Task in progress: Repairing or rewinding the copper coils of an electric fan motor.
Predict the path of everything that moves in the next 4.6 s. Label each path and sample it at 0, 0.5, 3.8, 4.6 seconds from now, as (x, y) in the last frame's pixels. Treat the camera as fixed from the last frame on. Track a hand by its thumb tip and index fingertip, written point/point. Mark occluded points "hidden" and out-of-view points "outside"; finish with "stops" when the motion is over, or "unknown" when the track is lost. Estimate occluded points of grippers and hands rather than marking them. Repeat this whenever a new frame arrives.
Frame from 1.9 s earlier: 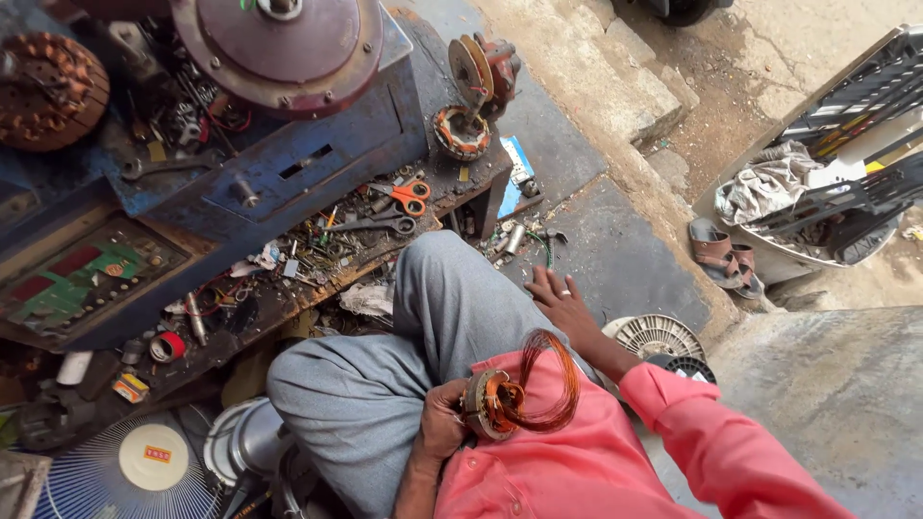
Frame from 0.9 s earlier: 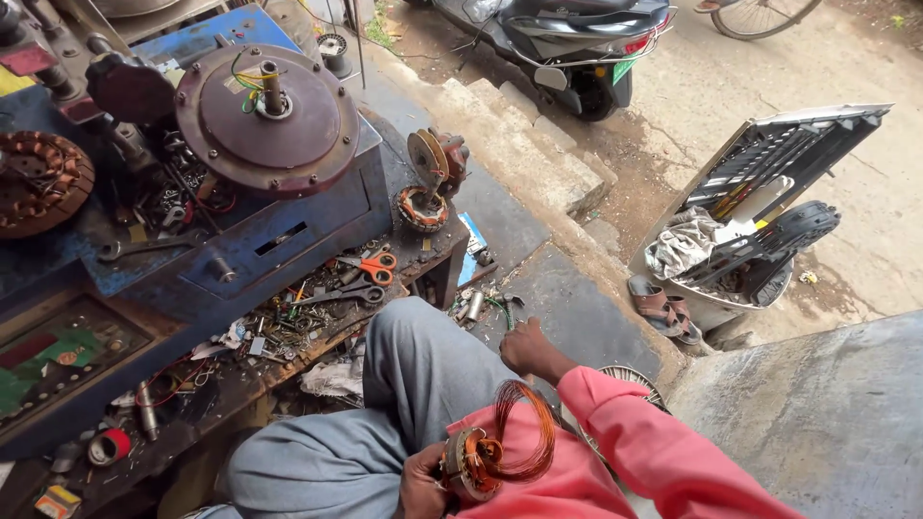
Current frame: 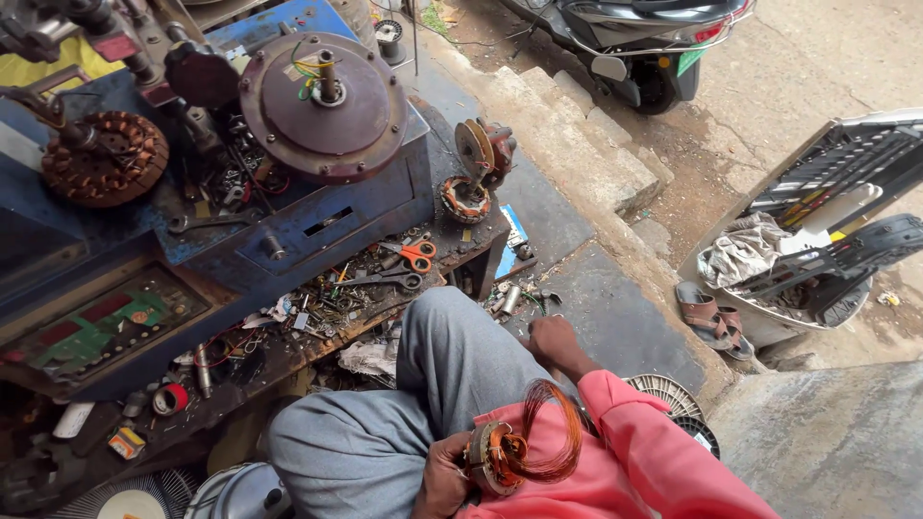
fan motor stator with copper wire coil: (495, 458) (494, 458) hidden (492, 429)
right hand: (520, 341)/(528, 333) (526, 332)/(546, 335) (535, 376)/(545, 371) (563, 445)/(556, 430)

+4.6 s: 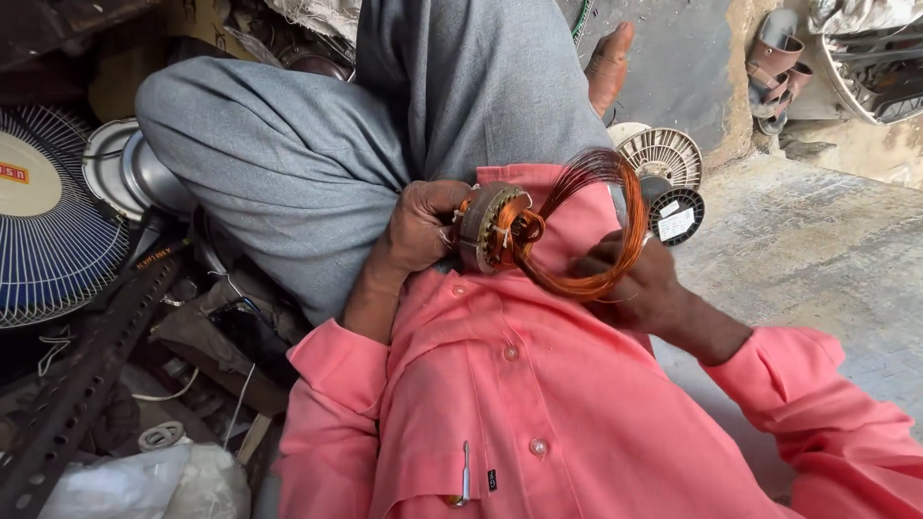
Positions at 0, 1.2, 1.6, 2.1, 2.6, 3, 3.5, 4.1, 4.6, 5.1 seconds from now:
left hand: (484, 241)/(489, 212) (492, 248)/(491, 231) (496, 255)/(498, 229) (492, 255)/(497, 228) (491, 256)/(496, 228) (492, 254)/(495, 228) (489, 255)/(490, 233) (493, 252)/(494, 229) (491, 248)/(490, 225) (487, 237)/(490, 217)
right hand: (580, 272)/(583, 257) (554, 278)/(538, 255) (554, 294)/(527, 257) (536, 283)/(515, 268) (550, 292)/(542, 288) (564, 317)/(537, 294) (573, 319)/(542, 295) (544, 271)/(535, 234) (556, 300)/(547, 273) (518, 357)/(490, 330)

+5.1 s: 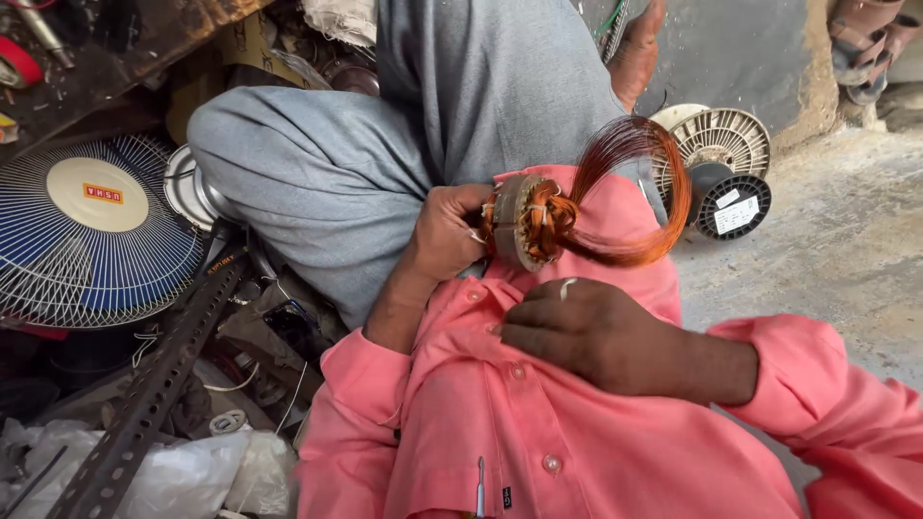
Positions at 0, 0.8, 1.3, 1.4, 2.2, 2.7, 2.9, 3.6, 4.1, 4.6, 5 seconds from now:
fan motor stator with copper wire coil: (522, 222) (515, 231) (512, 239) (513, 240) (514, 237) (517, 240) (518, 241) (516, 241) (522, 243) stops
left hand: (509, 236)/(510, 216) (509, 240)/(503, 223) (504, 245)/(510, 228) (505, 246)/(511, 229) (511, 249)/(507, 228) (517, 248)/(514, 226) (514, 248)/(509, 228) (513, 250)/(510, 229) (519, 249)/(514, 228) stops
right hand: (537, 354)/(507, 328) (588, 319)/(576, 311) (574, 278)/(553, 265) (564, 276)/(540, 247) (552, 280)/(548, 239) (552, 275)/(546, 237) (583, 290)/(565, 248) (588, 272)/(552, 239) (566, 282)/(551, 247) (562, 275)/(552, 242) (559, 282)/(554, 241)

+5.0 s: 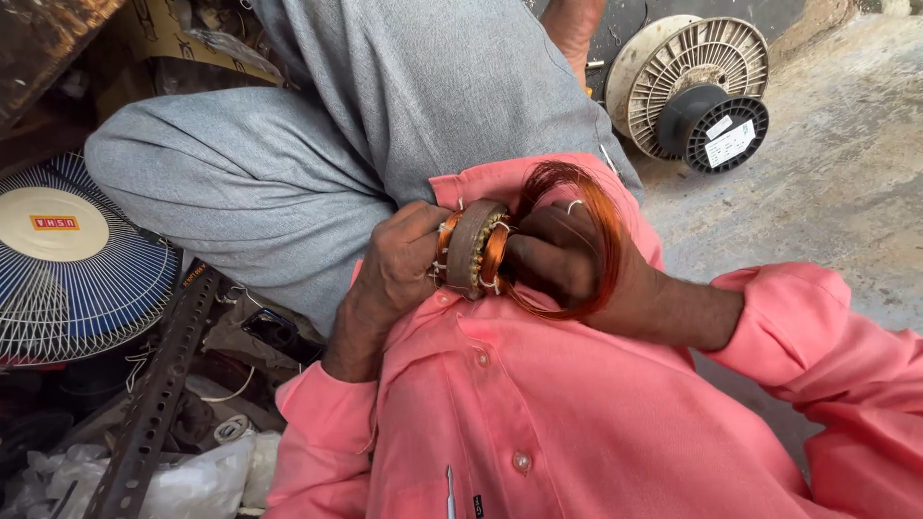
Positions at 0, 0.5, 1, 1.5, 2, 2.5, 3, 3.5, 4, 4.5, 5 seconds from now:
fan motor stator with copper wire coil: (475, 248) (479, 250) (539, 218) (548, 212) (547, 215) (554, 205) (552, 210) (557, 206) (560, 204) (582, 196) (575, 195)
left hand: (474, 260)/(460, 233) (468, 240)/(455, 232) (496, 238)/(491, 235) (500, 243)/(494, 255) (493, 235)/(486, 243) (501, 238)/(488, 248) (478, 245)/(473, 239) (480, 266)/(482, 252) (483, 252)/(487, 245) (505, 271)/(501, 252) (509, 242)/(504, 208)
right hand: (516, 291)/(503, 248) (531, 278)/(521, 255) (552, 231)/(552, 207) (571, 207)/(567, 186) (583, 229)/(561, 189) (577, 202)/(566, 162) (582, 213)/(570, 166) (577, 201)/(575, 155) (595, 186)/(588, 143) (606, 207)/(612, 133) (595, 175)/(587, 128)

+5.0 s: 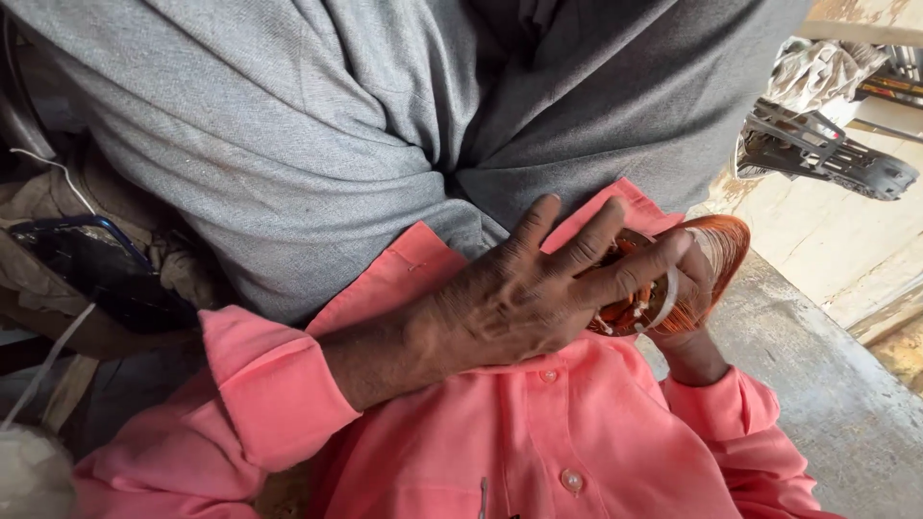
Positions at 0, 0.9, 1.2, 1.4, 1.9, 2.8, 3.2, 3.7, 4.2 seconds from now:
fan motor stator with copper wire coil: (635, 285) (629, 288) (626, 288) (628, 290) (566, 261) (547, 274) (546, 272) (549, 269) (539, 266)
left hand: (599, 305)/(602, 271) (583, 348)/(615, 286) (596, 333)/(632, 276) (602, 325)/(633, 272) (540, 325)/(531, 271) (517, 323)/(529, 263) (521, 317)/(537, 261) (524, 311)/(542, 263) (531, 299)/(538, 247)
right hand: (616, 271)/(627, 232) (595, 285)/(632, 236) (600, 272)/(617, 239) (601, 289)/(623, 243) (608, 284)/(607, 264) (580, 327)/(606, 291) (579, 326)/(597, 292) (585, 317)/(602, 291) (577, 327)/(579, 291)

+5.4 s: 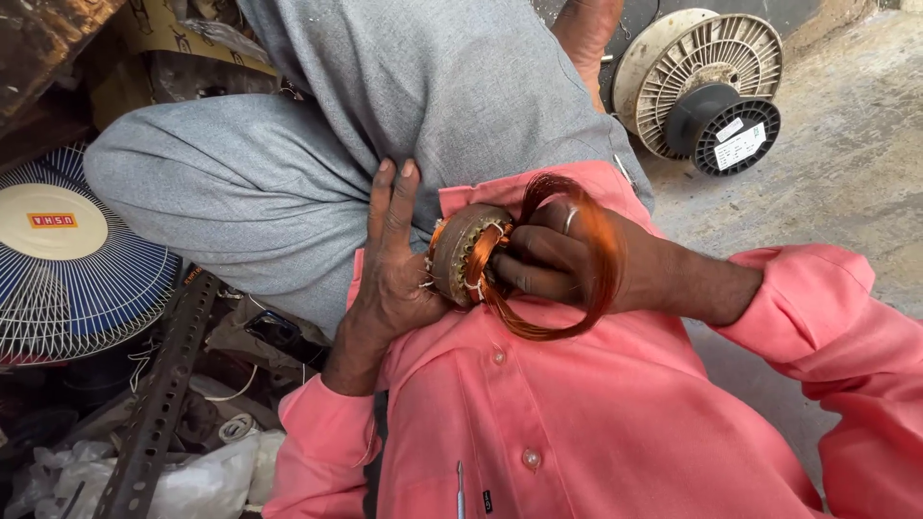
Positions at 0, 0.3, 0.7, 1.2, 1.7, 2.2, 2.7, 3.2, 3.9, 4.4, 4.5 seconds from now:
left hand: (483, 267)/(469, 235) (487, 280)/(471, 243) (492, 283)/(472, 223) (487, 265)/(468, 220) (482, 266)/(467, 238) (480, 268)/(465, 247) (479, 279)/(464, 257) (475, 285)/(468, 252) (479, 320)/(463, 280) stops
right hand: (540, 287)/(508, 266) (530, 278)/(509, 260) (527, 284)/(503, 261) (527, 292)/(503, 264) (582, 280)/(547, 276) (539, 298)/(497, 260) (534, 290)/(506, 278) (545, 283)/(509, 281) (554, 283)/(519, 268) (623, 266)/(593, 253) (654, 229)/(638, 210)

